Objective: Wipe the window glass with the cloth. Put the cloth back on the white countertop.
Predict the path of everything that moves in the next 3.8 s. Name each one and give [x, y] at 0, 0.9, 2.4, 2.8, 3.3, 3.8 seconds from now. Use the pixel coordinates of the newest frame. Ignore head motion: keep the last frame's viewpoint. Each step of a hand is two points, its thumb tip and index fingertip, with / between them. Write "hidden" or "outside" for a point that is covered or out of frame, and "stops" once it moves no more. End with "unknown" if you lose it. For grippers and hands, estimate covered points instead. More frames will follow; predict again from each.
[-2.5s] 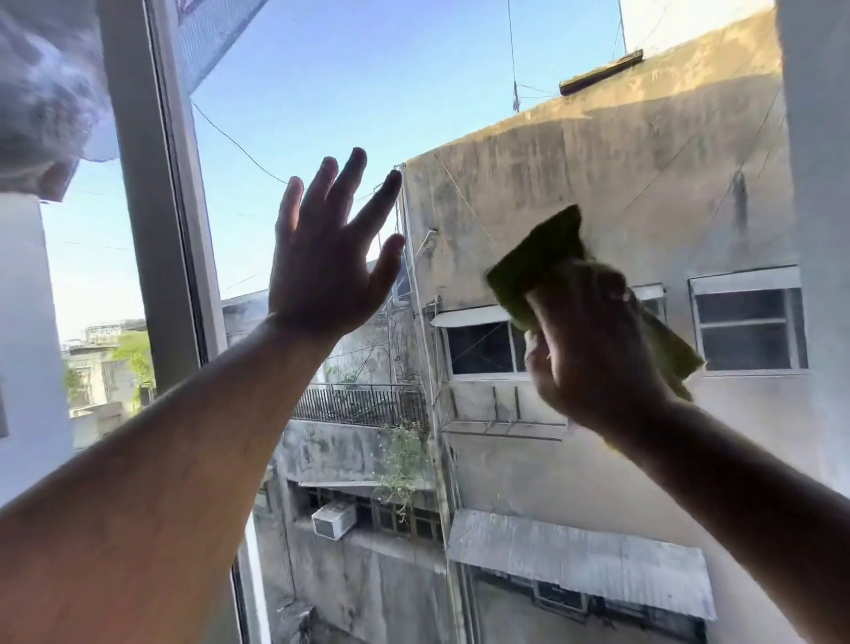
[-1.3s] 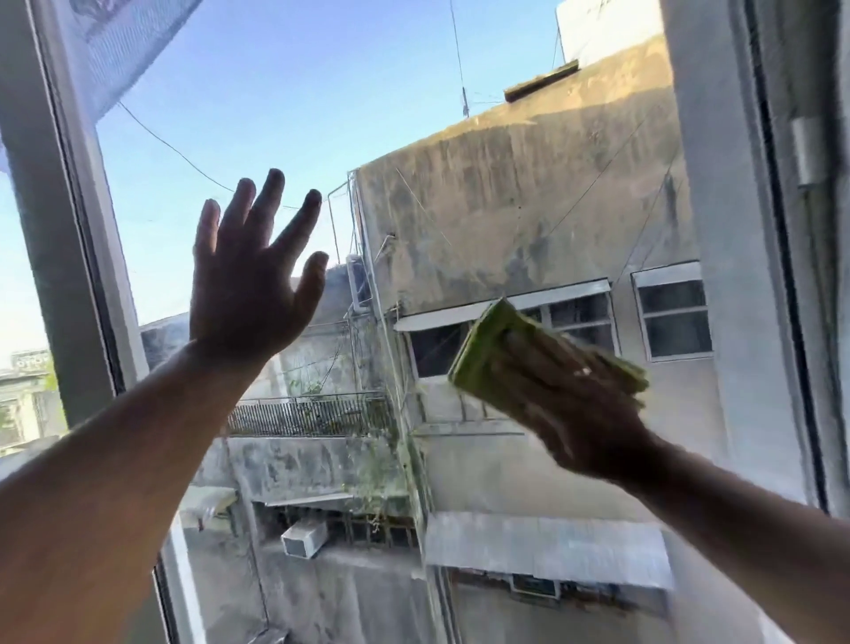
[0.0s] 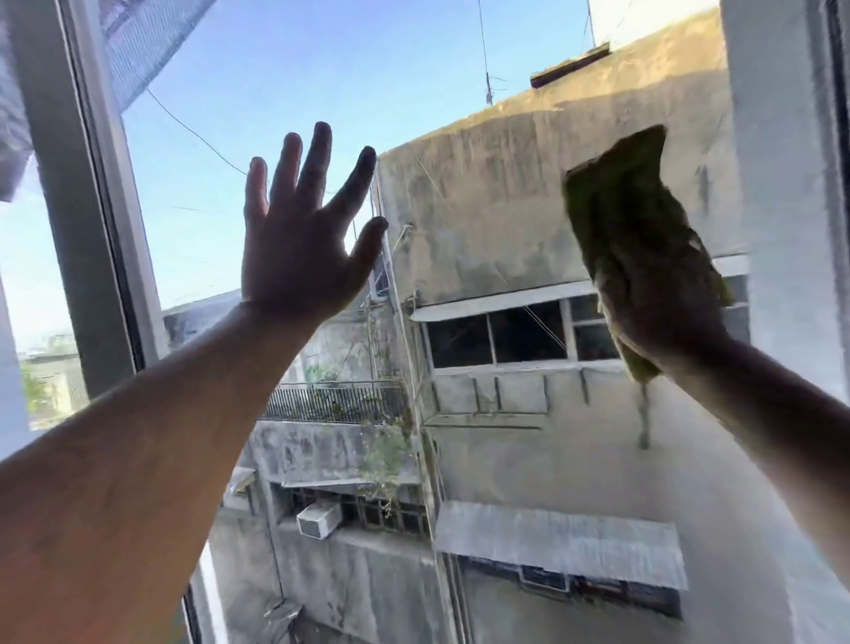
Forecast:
folded green cloth: [637, 246] [450, 464] [637, 236] [403, 503] [378, 571] hidden
left hand: [374, 217]/[357, 152] [371, 216]/[354, 152] [372, 217]/[359, 160] [339, 360]/[334, 331] [336, 557]/[334, 538] unknown
right hand: [604, 246]/[604, 189] [453, 493]/[409, 475] [591, 266]/[592, 187] [423, 560]/[360, 522] [407, 604]/[440, 467] outside

